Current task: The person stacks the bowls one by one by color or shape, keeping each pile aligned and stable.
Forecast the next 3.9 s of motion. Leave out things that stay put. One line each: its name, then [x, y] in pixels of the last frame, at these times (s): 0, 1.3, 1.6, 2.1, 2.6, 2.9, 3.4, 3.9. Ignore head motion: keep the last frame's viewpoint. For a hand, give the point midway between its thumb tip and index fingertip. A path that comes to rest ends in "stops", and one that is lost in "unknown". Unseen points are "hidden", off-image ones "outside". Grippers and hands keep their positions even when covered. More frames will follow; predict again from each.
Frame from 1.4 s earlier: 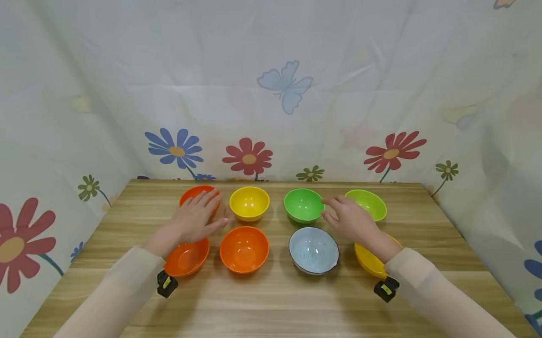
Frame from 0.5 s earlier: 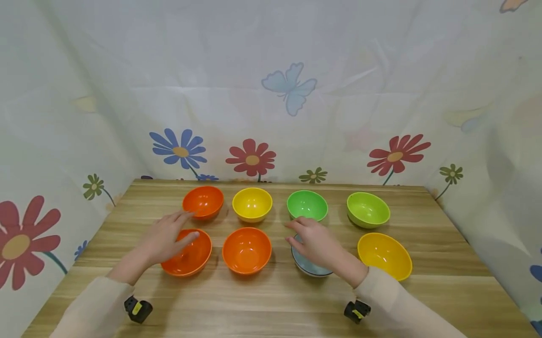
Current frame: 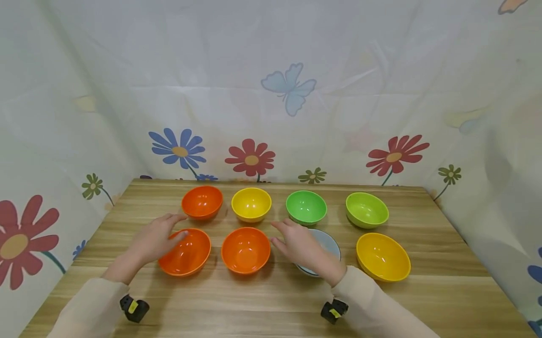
orange plastic bowl: [185, 253] [185, 253] [185, 253] [185, 253] [186, 251] [189, 247] [210, 234] [231, 233]
left hand: [194, 223] [185, 232] [185, 234] [184, 235] [185, 232] [190, 226] [210, 212] [233, 211]

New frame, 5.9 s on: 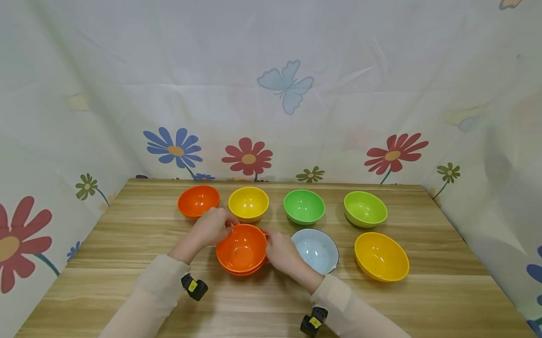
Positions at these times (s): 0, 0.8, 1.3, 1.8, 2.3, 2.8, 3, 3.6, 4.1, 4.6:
left hand: [241, 227] [241, 228] [241, 228] [242, 228] [242, 228] [233, 226] [231, 228] [230, 232] stops

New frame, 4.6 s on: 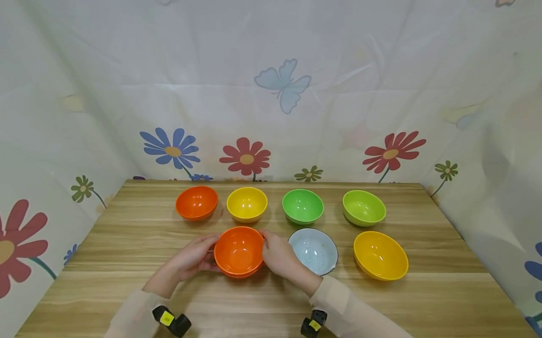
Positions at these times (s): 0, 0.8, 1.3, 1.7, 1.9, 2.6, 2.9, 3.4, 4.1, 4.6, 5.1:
right hand: [264, 234] [262, 232] [261, 233] [262, 236] [263, 237] [284, 244] [294, 244] [311, 239] [323, 234] stops

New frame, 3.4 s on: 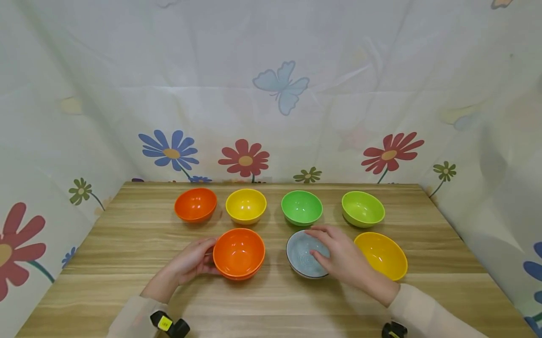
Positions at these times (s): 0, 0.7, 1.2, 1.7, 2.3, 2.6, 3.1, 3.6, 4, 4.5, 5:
pale blue ceramic bowl: [311, 254] [311, 254] [311, 254] [311, 254] [312, 254] [311, 254] [311, 254] [310, 254] [310, 254] [306, 249] [297, 242]
right hand: [311, 240] [323, 235] [326, 234] [326, 235] [327, 239] [327, 239] [327, 239] [326, 238] [326, 237] [322, 229] [312, 221]

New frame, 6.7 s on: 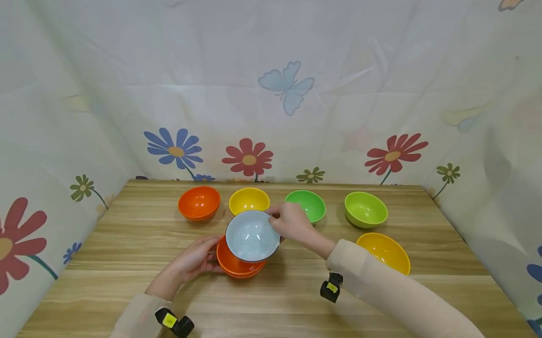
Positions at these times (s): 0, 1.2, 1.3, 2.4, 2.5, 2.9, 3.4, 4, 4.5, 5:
pale blue ceramic bowl: [253, 236] [241, 246] stops
right hand: [271, 215] [263, 226] [263, 226] [262, 227] [262, 227] [261, 226] [260, 226] [259, 226] [260, 227] [264, 231]

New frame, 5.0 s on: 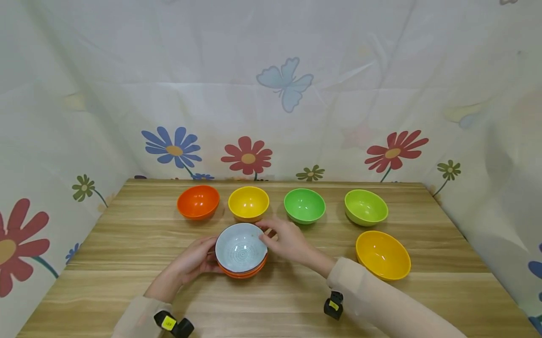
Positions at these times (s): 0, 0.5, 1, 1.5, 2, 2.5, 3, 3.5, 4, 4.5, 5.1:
right hand: [263, 230] [270, 237] [284, 238] [308, 240] [335, 239] [356, 239] [375, 235] [387, 235] [392, 237] [396, 241] [397, 245]

